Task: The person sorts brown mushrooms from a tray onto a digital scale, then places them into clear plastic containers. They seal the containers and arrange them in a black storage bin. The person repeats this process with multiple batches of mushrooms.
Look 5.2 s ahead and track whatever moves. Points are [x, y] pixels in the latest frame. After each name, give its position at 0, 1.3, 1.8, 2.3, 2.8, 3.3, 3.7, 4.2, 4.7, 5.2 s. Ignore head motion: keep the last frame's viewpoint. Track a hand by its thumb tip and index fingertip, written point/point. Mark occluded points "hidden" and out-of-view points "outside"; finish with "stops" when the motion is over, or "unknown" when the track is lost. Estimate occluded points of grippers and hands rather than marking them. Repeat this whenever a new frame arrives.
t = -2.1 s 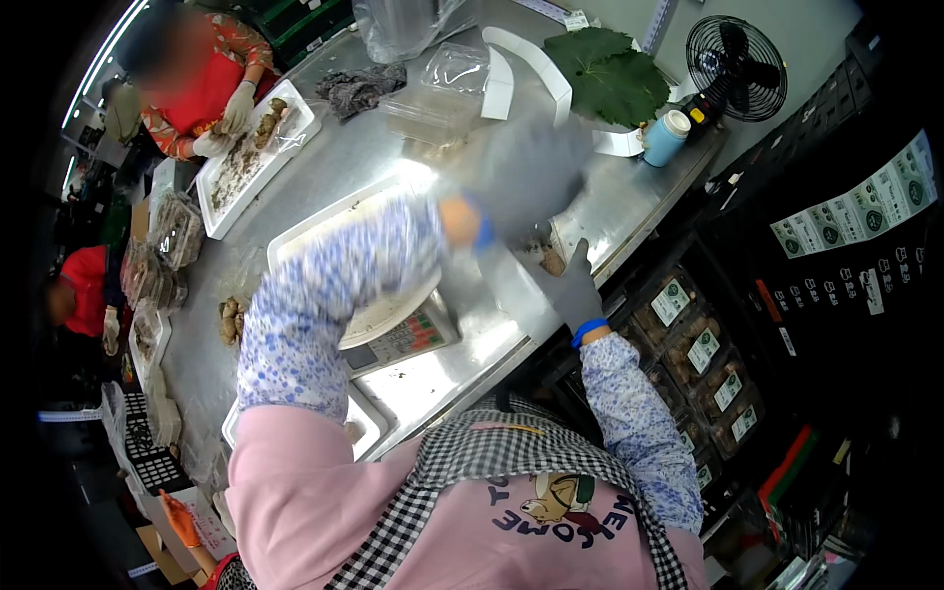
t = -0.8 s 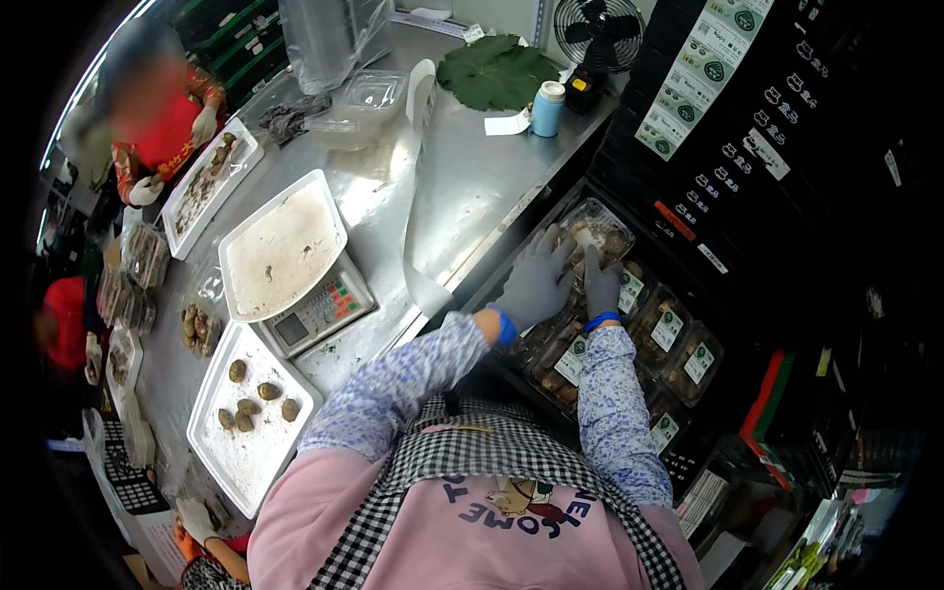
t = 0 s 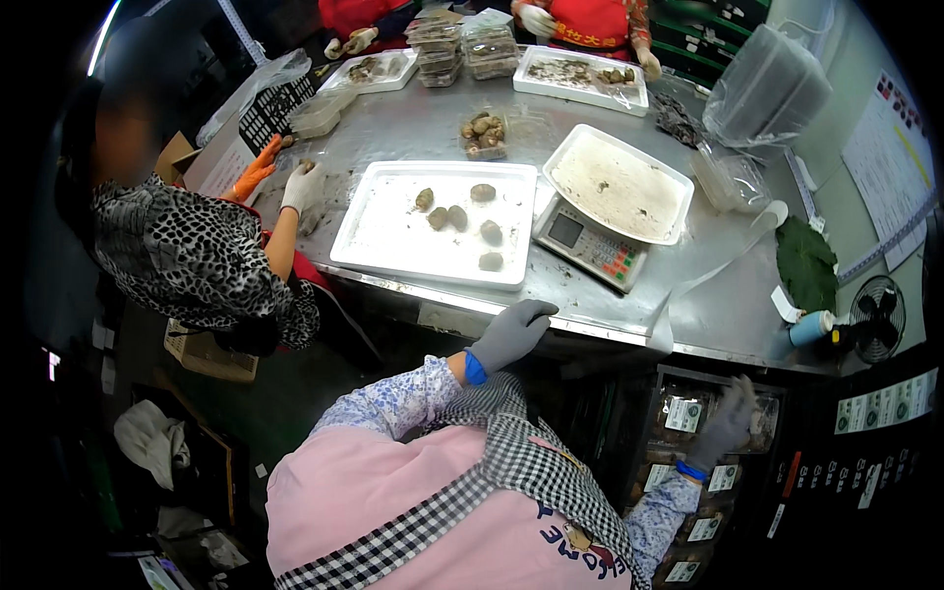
clear plastic container of mushrooms: [484, 134] [494, 150] [468, 140] [597, 184] [617, 188] stops
left hand: [547, 321]/[553, 310] [447, 141]/[443, 134] [430, 139]/[432, 137] [552, 178]/[552, 172] [537, 186]/[534, 175] [511, 195]/[516, 189] [535, 196]/[541, 192] [528, 199]/[534, 194] [531, 201]/[537, 195] [546, 186]/[553, 177]
right hand: [736, 392]/[743, 382] [522, 147]/[532, 149] [507, 129]/[514, 128] [646, 179]/[657, 174] [669, 194]/[669, 173] [656, 198]/[661, 190] [667, 209]/[665, 201] [626, 160]/[624, 142] [607, 170]/[605, 152] [598, 165]/[597, 148]

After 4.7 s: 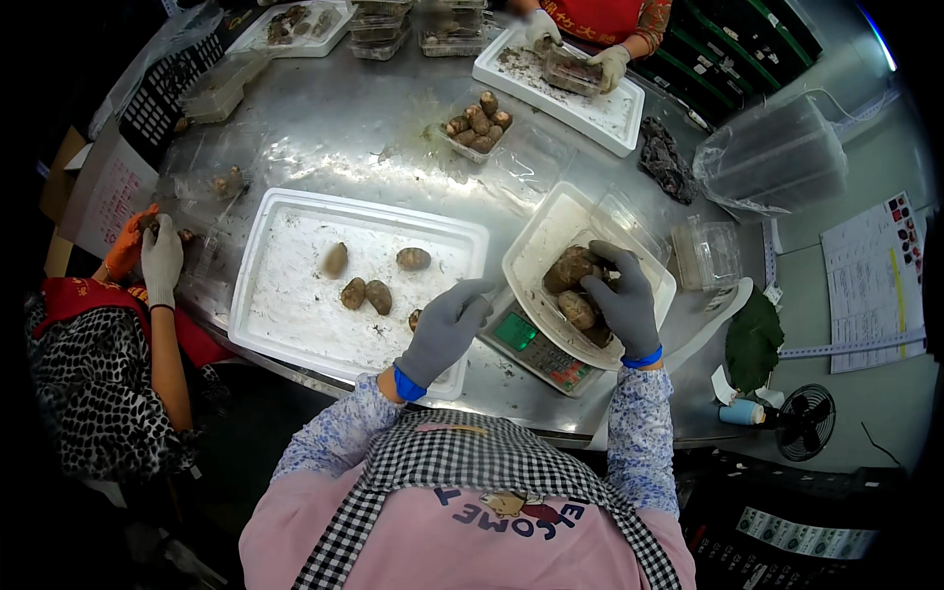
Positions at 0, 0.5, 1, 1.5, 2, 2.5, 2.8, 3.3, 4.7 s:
large elongated brown mushroom: [568, 270] [568, 271] [585, 296] [579, 318] [566, 320] [564, 329] [593, 272] [566, 267] [561, 270]
left hand: [482, 304]/[489, 286] [507, 297]/[516, 276] [562, 322]/[564, 268] [561, 343]/[567, 297] [539, 323]/[556, 327] [534, 312]/[548, 346] [533, 327]/[543, 347] [385, 278]/[404, 272] [395, 311]/[396, 291]
right hand: [589, 276]/[593, 247] [581, 276]/[586, 246] [610, 301]/[609, 274] [575, 338]/[591, 302] [623, 323]/[602, 310] [589, 337]/[591, 316] [608, 276]/[609, 262] [580, 248]/[588, 243] [521, 420]/[517, 409]

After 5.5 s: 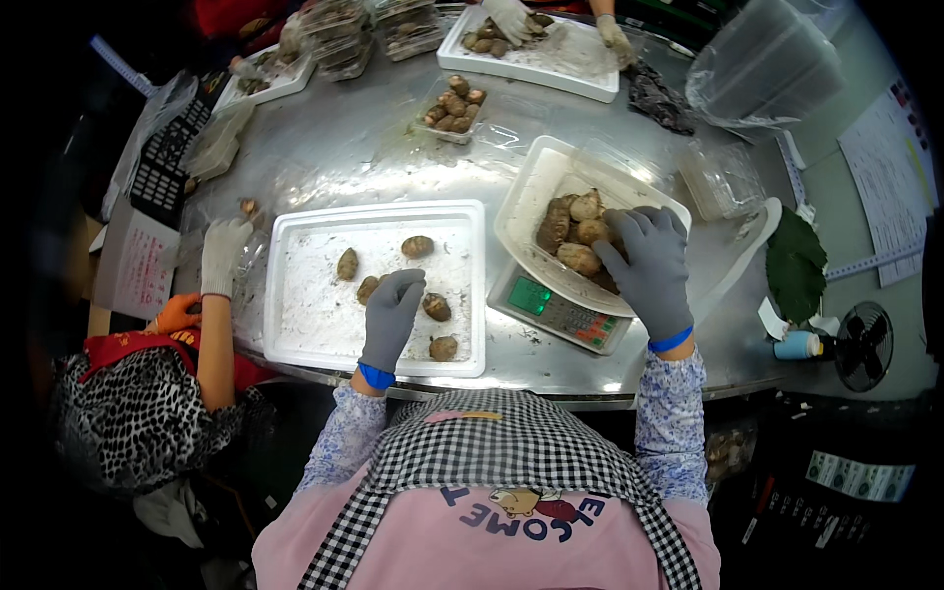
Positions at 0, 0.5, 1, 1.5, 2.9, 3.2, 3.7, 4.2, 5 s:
small round brown mushroom: [615, 248] [486, 313] [443, 273] stops
oval brown mushroom: hidden hidden [393, 285] [415, 271] [580, 223] [580, 223] [580, 223] [580, 223] hidden
left hand: [417, 288]/[419, 276] [391, 292]/[392, 282] [373, 300]/[371, 284] [418, 283]/[414, 255] [516, 218]/[517, 188] [385, 280]/[379, 264] [398, 286]/[388, 263] [503, 234]/[496, 201] [537, 238]/[533, 216]
right hand: [608, 245]/[614, 223] [491, 321]/[484, 290] [446, 279]/[444, 268] [473, 316]/[468, 307] [569, 343]/[564, 331] [530, 365]/[527, 358] [581, 358]/[576, 351] [697, 221]/[685, 214] [652, 285]/[649, 258]

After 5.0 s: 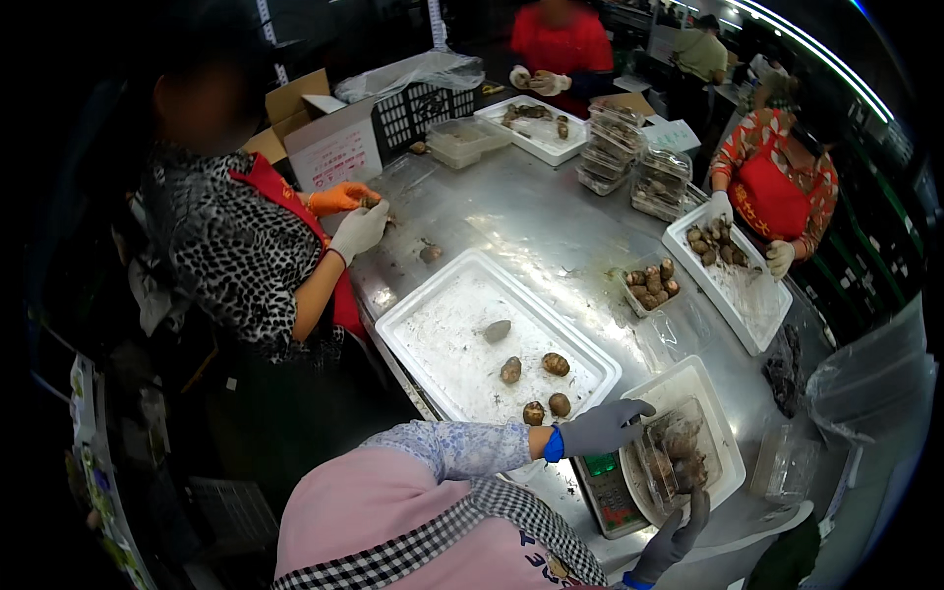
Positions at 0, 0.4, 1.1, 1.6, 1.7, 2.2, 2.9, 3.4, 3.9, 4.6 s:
left hand: [644, 430]/[651, 411] [644, 432]/[655, 418] [640, 443]/[654, 422] [582, 483]/[594, 480] [578, 462]/[590, 459] [542, 431]/[555, 429] [557, 444]/[571, 438] [551, 438]/[563, 436] [542, 446]/[558, 442] [554, 446]/[563, 446]
right hand: [682, 515]/[697, 496] [679, 512]/[669, 508] [688, 514]/[672, 518] [718, 533]/[727, 518] [713, 537]/[720, 520] [680, 526]/[689, 511] [640, 538]/[640, 526] [635, 526]/[633, 518] [638, 526]/[630, 519] [681, 489]/[685, 476]

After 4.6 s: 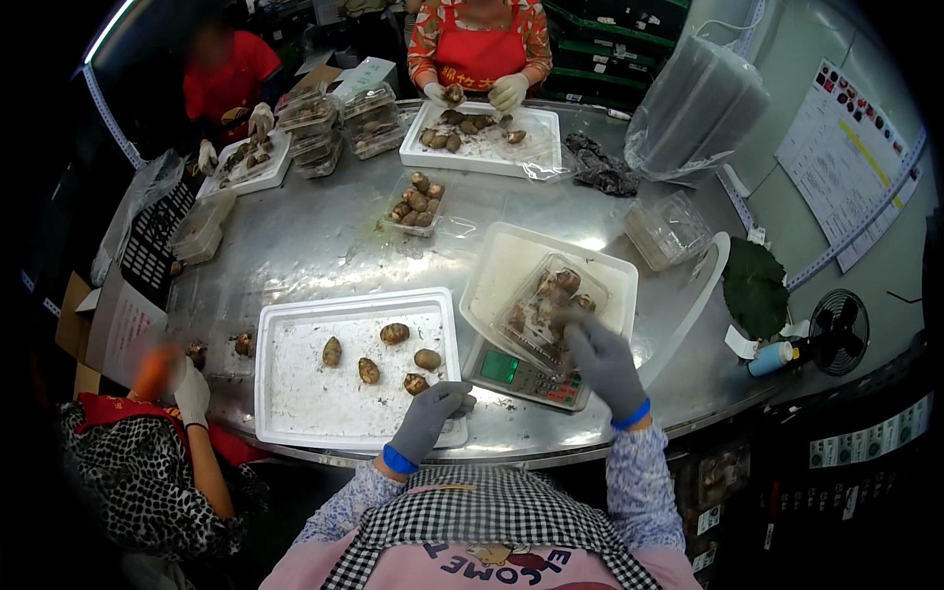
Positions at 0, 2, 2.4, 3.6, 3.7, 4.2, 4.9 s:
clear plastic container of mushrooms: [553, 308] [654, 438] [698, 541] hidden hidden hidden hidden
clear plastic container of mushrooms: [416, 204] [416, 204] [416, 204] [416, 204] [416, 204] [430, 197] [397, 254]
left hand: [459, 395]/[468, 388] [609, 468]/[645, 421] [628, 498]/[644, 485] [406, 404]/[410, 390] [367, 400]/[371, 385] [320, 350]/[326, 338] [366, 257]/[363, 241]
right hand: [584, 329]/[576, 316] [659, 463]/[673, 430] [671, 560]/[693, 550] [437, 408]/[433, 385] [406, 356]/[406, 334] [431, 216]/[423, 219] [425, 237]/[436, 237]

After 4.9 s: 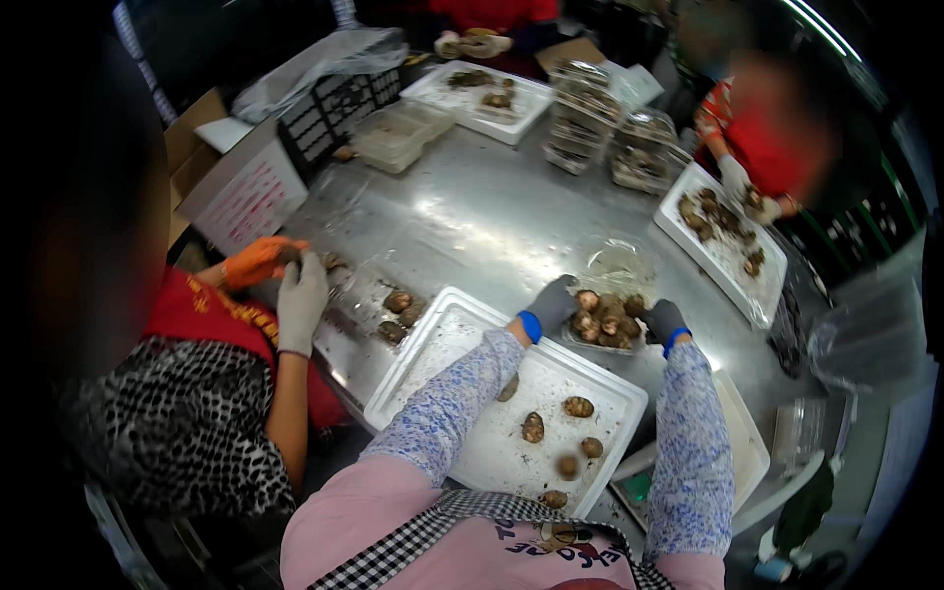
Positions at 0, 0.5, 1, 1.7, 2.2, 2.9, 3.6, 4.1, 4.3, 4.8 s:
clear plastic container of mushrooms: [606, 319] [720, 416] [716, 472] stops
striped round brown mushroom: [568, 466] [568, 466] [568, 466] [568, 466] [568, 466] [571, 468] [719, 457] stops
small brown mushroom: [553, 499] [553, 499] [553, 499] [553, 499] [553, 499] [553, 499] [622, 515] [675, 523] [732, 496] [730, 492]
left hand: [579, 303]/[581, 282] [697, 391]/[707, 347] [653, 397]/[658, 376] [562, 462]/[570, 450] [548, 465]/[554, 452] [557, 458]/[579, 450] [700, 457]/[713, 431] [566, 442]/[569, 429] [575, 453]/[579, 438] [539, 434]/[538, 418]
right hand: [634, 317]/[641, 321] [757, 421]/[756, 428] [763, 523]/[766, 512] [594, 527]/[595, 518] [576, 545]/[578, 534] [585, 540]/[586, 530] [554, 509]/[559, 491] [670, 534]/[690, 520] [726, 511]/[750, 498] [605, 555]/[605, 548]

